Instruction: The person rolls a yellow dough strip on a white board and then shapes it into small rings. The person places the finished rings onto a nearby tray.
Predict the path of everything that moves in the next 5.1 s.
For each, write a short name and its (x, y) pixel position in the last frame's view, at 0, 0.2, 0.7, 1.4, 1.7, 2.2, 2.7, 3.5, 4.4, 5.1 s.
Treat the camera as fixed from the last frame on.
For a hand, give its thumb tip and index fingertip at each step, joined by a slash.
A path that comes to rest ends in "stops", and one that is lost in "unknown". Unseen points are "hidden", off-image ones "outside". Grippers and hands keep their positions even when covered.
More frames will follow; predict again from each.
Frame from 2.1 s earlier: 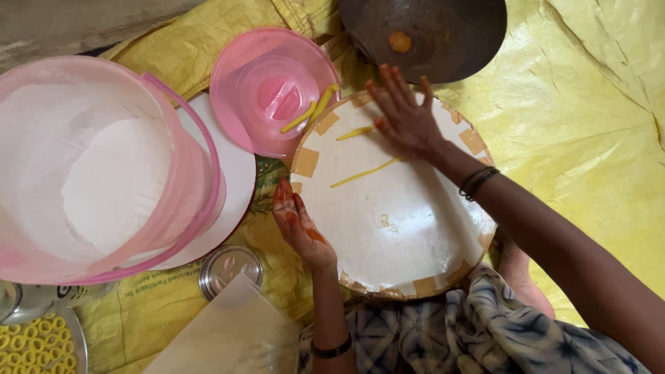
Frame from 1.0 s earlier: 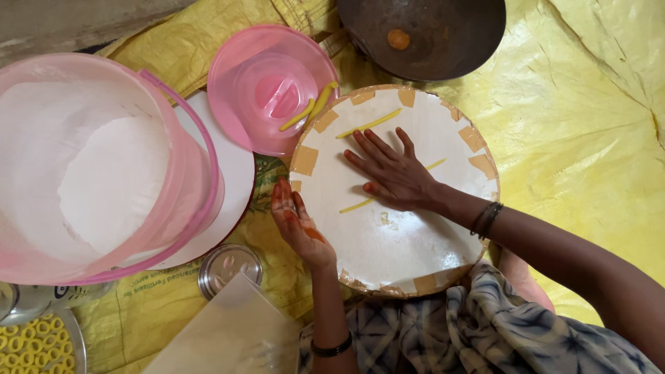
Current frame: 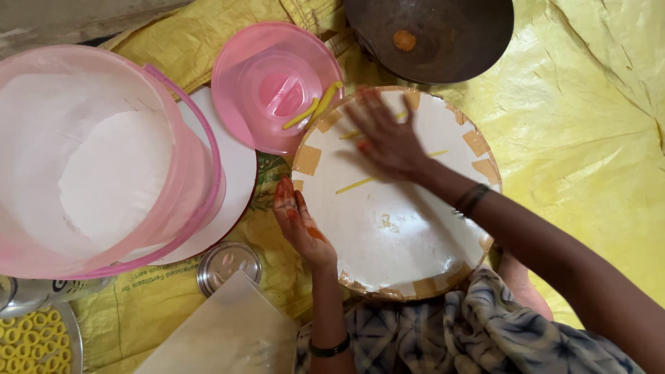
thin yellow dough strip: (391, 171) (395, 168) (390, 174) (395, 165) (391, 169) (386, 167) (382, 177) (378, 181) (370, 195) (377, 177)
left hand: (290, 211)/(280, 185) (290, 212)/(278, 186) (290, 215)/(280, 187) (288, 216)/(279, 189) (290, 214)/(280, 188) (295, 208)/(281, 185) (356, 190)/(356, 177) (339, 188)/(351, 175) (364, 195)/(365, 182) (339, 186)/(339, 173)
right hand: (354, 144)/(349, 104) (305, 174)/(293, 135) (301, 181)/(289, 144) (297, 169)/(284, 130) (350, 174)/(339, 137) (363, 182)/(357, 167) (376, 183)/(373, 175) (374, 189)/(369, 175) (376, 202)/(367, 203) (381, 177)/(374, 185)

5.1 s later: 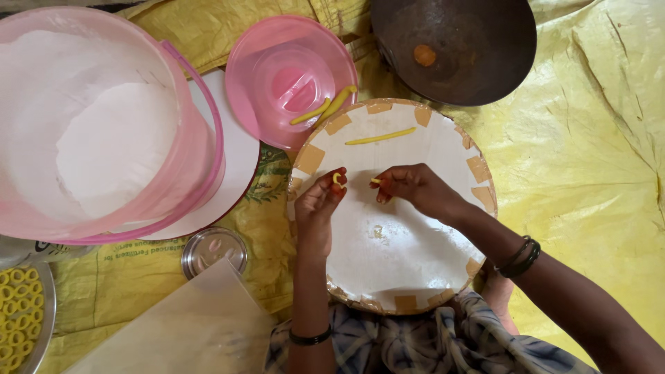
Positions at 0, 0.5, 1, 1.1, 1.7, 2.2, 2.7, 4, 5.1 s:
thin yellow dough strip: (378, 184) (366, 192) (364, 199) (365, 205) (372, 213) (372, 213) (372, 213) (389, 180) (381, 211)
small yellow dough ring: (339, 181) (335, 184) (336, 180) (337, 181) (359, 188) (355, 173) (354, 155) stops
left hand: (340, 186)/(341, 173) (334, 188)/(336, 184) (338, 192)/(339, 175) (340, 191)/(340, 177) (356, 194)/(359, 189) (345, 191)/(345, 175) (335, 188)/(331, 171) (367, 198)/(374, 189) (369, 206)/(372, 191)
right hand: (382, 184)/(374, 191) (372, 201)/(366, 188) (370, 206)/(369, 198) (371, 203)/(370, 195) (363, 184)/(350, 177) (366, 171)/(360, 166) (375, 170)/(365, 156) (394, 176)/(387, 181) (377, 209)/(371, 213)

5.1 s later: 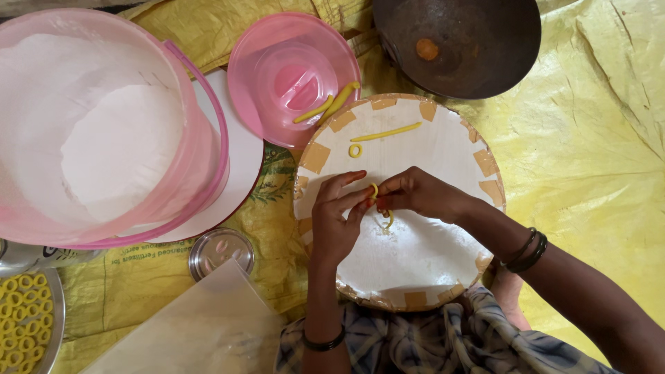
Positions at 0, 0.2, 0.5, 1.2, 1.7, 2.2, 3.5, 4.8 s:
thin yellow dough strip: (382, 207) (384, 210) (383, 189) hidden hidden (389, 204) (389, 204) (380, 187)
small yellow dough ring: hidden hidden (356, 185) (334, 179) (341, 180) (370, 194) (375, 145) (377, 141)
left hand: (370, 201)/(373, 186) (369, 202)/(371, 193) (360, 192)/(356, 186) (329, 186)/(333, 179) (346, 192)/(348, 183) (370, 203)/(369, 195) (349, 184)/(345, 170) (374, 201)/(376, 196)
right hand: (379, 205)/(372, 208) (379, 207)/(374, 209) (386, 196)/(381, 193) (371, 213)/(370, 202) (374, 204)/(367, 189) (376, 189)/(359, 181) (385, 147)/(382, 137) (390, 181)/(385, 181)

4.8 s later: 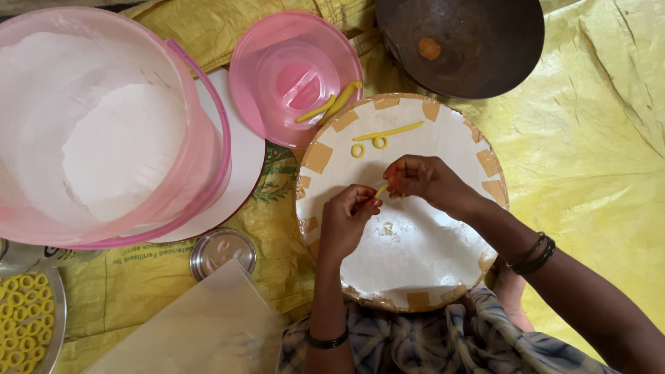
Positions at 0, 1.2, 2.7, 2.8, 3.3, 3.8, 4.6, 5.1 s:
small yellow dough ring: hidden hidden (351, 182) (350, 183) (371, 188) (372, 192) (345, 175) (345, 175)
left hand: (376, 202)/(378, 196) (379, 194)/(378, 181) (352, 184)/(353, 178) (351, 183)/(352, 178) (369, 192)/(372, 188) (366, 194)/(370, 191) (332, 184)/(331, 175) (334, 191)/(337, 180)
right hand: (392, 182)/(387, 181) (389, 198)/(384, 201) (386, 204)/(392, 200) (388, 207)/(387, 199) (384, 188)/(374, 175) (381, 196)/(373, 185) (364, 170)/(351, 152) (395, 183)/(386, 174)

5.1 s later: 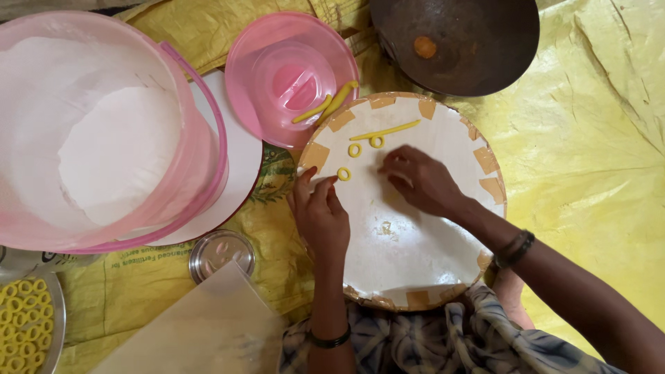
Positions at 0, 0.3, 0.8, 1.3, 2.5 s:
thicker yellow dough strip: (386, 131) (380, 134) (409, 108) (410, 124) (413, 125)
small yellow dough ring: (376, 141) (376, 141) (397, 112) (401, 147) (401, 147)
left hand: (331, 191)/(334, 180) (332, 198)/(337, 183) (338, 187)/(337, 174) (383, 202)/(377, 189) (377, 190)/(380, 181)
right hand: (392, 182)/(383, 173) (385, 145)/(378, 132) (406, 111)/(404, 101) (412, 130)/(409, 118) (396, 187)/(392, 179)

